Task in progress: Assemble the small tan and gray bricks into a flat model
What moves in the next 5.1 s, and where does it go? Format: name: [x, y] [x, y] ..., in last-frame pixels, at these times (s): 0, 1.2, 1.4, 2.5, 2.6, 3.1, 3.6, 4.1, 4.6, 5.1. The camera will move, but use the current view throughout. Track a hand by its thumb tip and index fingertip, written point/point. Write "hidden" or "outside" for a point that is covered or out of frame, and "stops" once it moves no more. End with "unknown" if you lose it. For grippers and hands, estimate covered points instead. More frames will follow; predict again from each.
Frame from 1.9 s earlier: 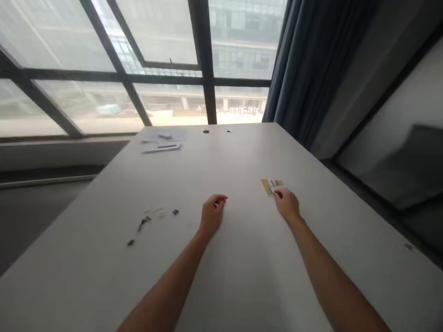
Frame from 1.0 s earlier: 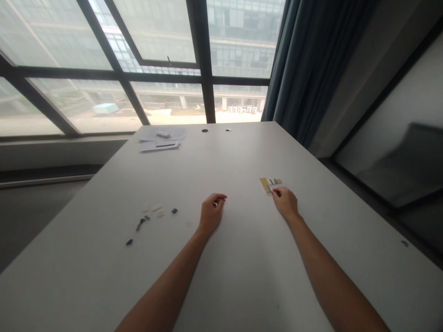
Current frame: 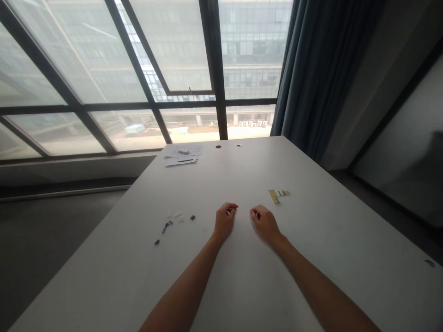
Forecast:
flat white brick piece: [178, 216] [178, 216] [178, 216] [178, 216] [178, 216] [178, 216] [178, 216] [179, 216] [218, 221] [239, 224]
left hand: [234, 209]/[238, 208] [233, 211]/[239, 210] [233, 212]/[239, 210] [235, 212]/[240, 211] [234, 212]/[240, 211] [216, 201]/[219, 199] [175, 217]/[176, 212] [176, 218]/[175, 217] [216, 223]/[216, 222] [236, 228]/[238, 225]
right hand: [253, 211]/[251, 215] [251, 218]/[250, 223] [251, 219]/[250, 224] [251, 219]/[250, 224] [251, 219]/[250, 223] [251, 219]/[250, 223] [250, 219]/[250, 223] [250, 218]/[249, 223] [249, 220]/[247, 218] [248, 226]/[245, 221]

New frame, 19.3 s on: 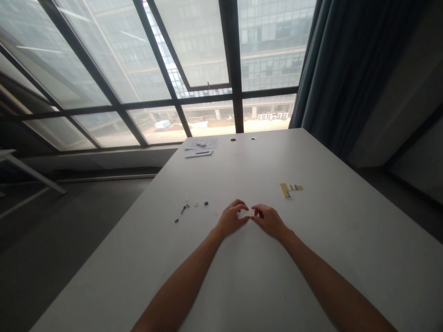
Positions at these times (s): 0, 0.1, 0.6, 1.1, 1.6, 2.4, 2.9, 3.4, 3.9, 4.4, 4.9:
flat white brick piece: [251, 212] [251, 212] [251, 211] [251, 212] [251, 211] [250, 212] [251, 210] [271, 202] [289, 202] stops
left hand: [249, 217]/[249, 212] [248, 217]/[249, 211] [247, 216]/[250, 211] [248, 214]/[253, 212] [243, 215]/[251, 209] [246, 214]/[249, 210] [246, 213]/[249, 210] [243, 208]/[242, 194] [242, 207]/[238, 189] stops
right hand: [252, 217]/[251, 211] [253, 217]/[251, 210] [254, 215]/[252, 211] [255, 214]/[252, 210] [254, 213]/[254, 212] [254, 214]/[253, 212] [255, 213]/[253, 212] [275, 206]/[274, 205] [291, 206]/[292, 207] stops

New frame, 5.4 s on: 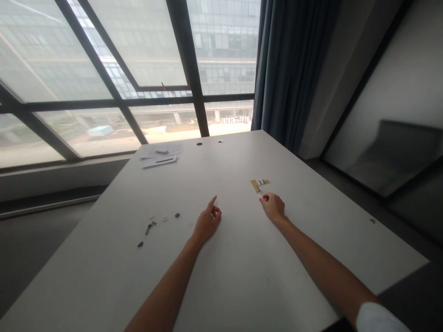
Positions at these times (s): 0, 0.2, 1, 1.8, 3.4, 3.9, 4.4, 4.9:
small white brick: [152, 218] [152, 218] [152, 218] [152, 218] hidden hidden hidden [232, 215]
left hand: [219, 213]/[216, 196] [219, 213]/[217, 197] [220, 214]/[224, 209] [219, 217]/[224, 214] [155, 221]/[148, 219] [173, 207]/[173, 205] [219, 215]/[221, 213] [226, 219]/[229, 215]

